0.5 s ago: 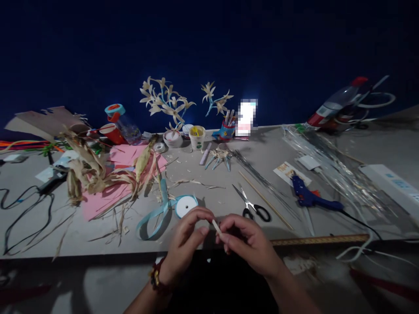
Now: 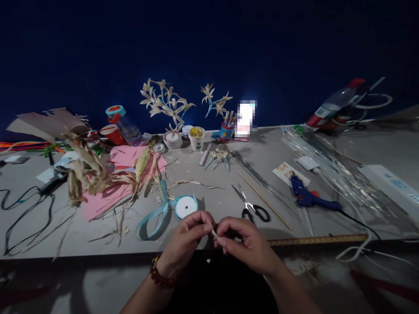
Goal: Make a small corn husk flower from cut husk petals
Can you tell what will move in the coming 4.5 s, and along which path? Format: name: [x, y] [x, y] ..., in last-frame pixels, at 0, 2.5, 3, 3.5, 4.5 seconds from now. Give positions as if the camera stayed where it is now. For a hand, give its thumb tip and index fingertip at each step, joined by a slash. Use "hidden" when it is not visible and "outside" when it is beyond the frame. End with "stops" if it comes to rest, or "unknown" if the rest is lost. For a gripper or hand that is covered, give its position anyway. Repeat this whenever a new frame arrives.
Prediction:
right hand: [219, 239]/[221, 243] [192, 158]/[193, 151] unknown

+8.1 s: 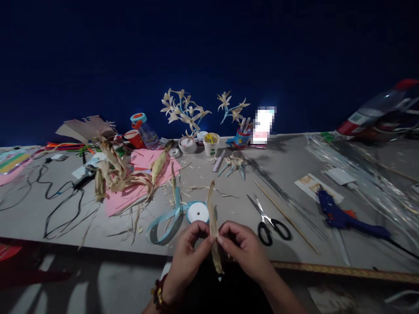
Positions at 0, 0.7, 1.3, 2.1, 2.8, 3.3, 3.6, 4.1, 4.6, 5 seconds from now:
long wide corn husk: [213, 227] [214, 228] [215, 226] [137, 210] [160, 182] stops
thin corn husk strip: hidden hidden hidden hidden [229, 243] [217, 241] [209, 225] [206, 231] [216, 221] [218, 218]
left hand: [213, 233]/[211, 237] [214, 233]/[210, 239] [212, 237]/[212, 245] [148, 225]/[148, 237] [211, 231]/[215, 227] [218, 235]/[216, 239] [213, 224]/[208, 228] [206, 220]/[198, 230] [215, 234]/[213, 234] [219, 237]/[218, 243]

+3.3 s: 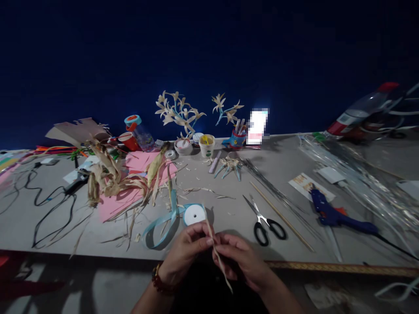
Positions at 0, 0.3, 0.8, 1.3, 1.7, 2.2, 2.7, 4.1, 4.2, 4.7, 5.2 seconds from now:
thin corn husk strip: [214, 244] [206, 229] [203, 235] [212, 224] [215, 221] [218, 226] [213, 221] [222, 241] [224, 240] [224, 243] [222, 240]
long wooden stick: [281, 215] [281, 215] [281, 215] [281, 215] [281, 215] [277, 193] [229, 237] [224, 244] stops
left hand: [215, 239]/[212, 242] [209, 227]/[204, 231] [202, 223]/[194, 234] [211, 238]/[209, 237] [216, 240]/[215, 246] [216, 234]/[215, 234] [214, 236]/[213, 239] [214, 240]/[215, 246] stops
right hand: [214, 243]/[214, 249] [213, 247]/[215, 246] [209, 250]/[214, 261] [221, 248]/[223, 257] [252, 230]/[247, 229] [290, 215]/[289, 216] [228, 235]/[225, 238] [220, 241]/[222, 253] [220, 241]/[222, 254] [222, 237]/[223, 253] [218, 237]/[220, 255]

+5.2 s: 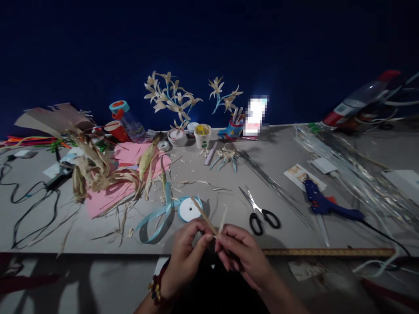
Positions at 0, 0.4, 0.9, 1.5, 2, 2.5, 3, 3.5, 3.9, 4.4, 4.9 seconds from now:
thin corn husk strip: [219, 234] [220, 233] [221, 236] [221, 238] [221, 241] [223, 241] [226, 241] [226, 246] [223, 244] [221, 241] [218, 242]
long wooden stick: [219, 238] [220, 239] [220, 241] [222, 243] [229, 244] [225, 246] [242, 240] [228, 250] [230, 247] [232, 240] [228, 241]
left hand: [209, 233]/[210, 241] [212, 239]/[213, 239] [211, 237]/[211, 243] [209, 234]/[208, 241] [207, 235]/[206, 242] [217, 241]/[218, 243] [214, 242]/[216, 247] [213, 245]/[216, 251] [212, 244]/[213, 249] [213, 245]/[213, 248] [211, 242]/[210, 246]
right hand: [216, 231]/[217, 248] [218, 234]/[220, 248] [217, 237]/[216, 250] [220, 238]/[218, 249] [225, 235]/[225, 256] [223, 240]/[222, 257] [237, 234]/[233, 251] [225, 242]/[229, 263] [226, 242]/[226, 258] [227, 231]/[224, 250] [222, 237]/[223, 257]

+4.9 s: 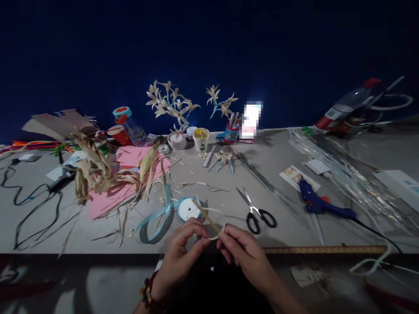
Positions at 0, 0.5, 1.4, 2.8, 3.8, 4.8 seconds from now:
long wooden stick: [223, 235] [218, 238] [227, 241] [225, 238] [228, 240] [262, 218]
left hand: [209, 238]/[208, 242] [209, 238]/[209, 241] [210, 236]/[210, 241] [209, 237]/[210, 242] [210, 244]/[211, 239] [201, 240]/[199, 245]
right hand: [219, 232]/[220, 252] [214, 237]/[221, 256] [223, 232]/[229, 257] [221, 231]/[226, 256] [222, 234]/[227, 259] [263, 213]/[260, 233]

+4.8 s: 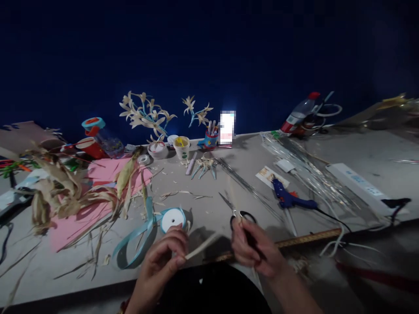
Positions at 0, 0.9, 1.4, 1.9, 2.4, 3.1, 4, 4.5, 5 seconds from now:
thin corn husk strip: [201, 248] [205, 236] [188, 228] [183, 233] [173, 226] [175, 215] [188, 222] [203, 221] [210, 224]
long wooden stick: [240, 222] [259, 202] stops
black-handled scissors: [234, 212] [234, 212] [234, 212] [234, 212] [234, 212] [212, 251] [208, 242] [221, 238] [245, 234]
left hand: [183, 255]/[182, 261] [194, 244]/[200, 246] [191, 240]/[190, 243] [186, 238]/[184, 242] [175, 226]/[174, 230] [177, 212]/[173, 215] [193, 221]/[189, 225] [209, 222]/[206, 227] [215, 227]/[212, 232]
right hand: [241, 217]/[240, 237] [206, 224]/[213, 233] [200, 234]/[195, 234] [195, 246]/[199, 251] [238, 223]/[244, 219] [219, 273]/[215, 257] [212, 266]/[209, 260] [221, 261]/[218, 261] [225, 250]/[231, 237]

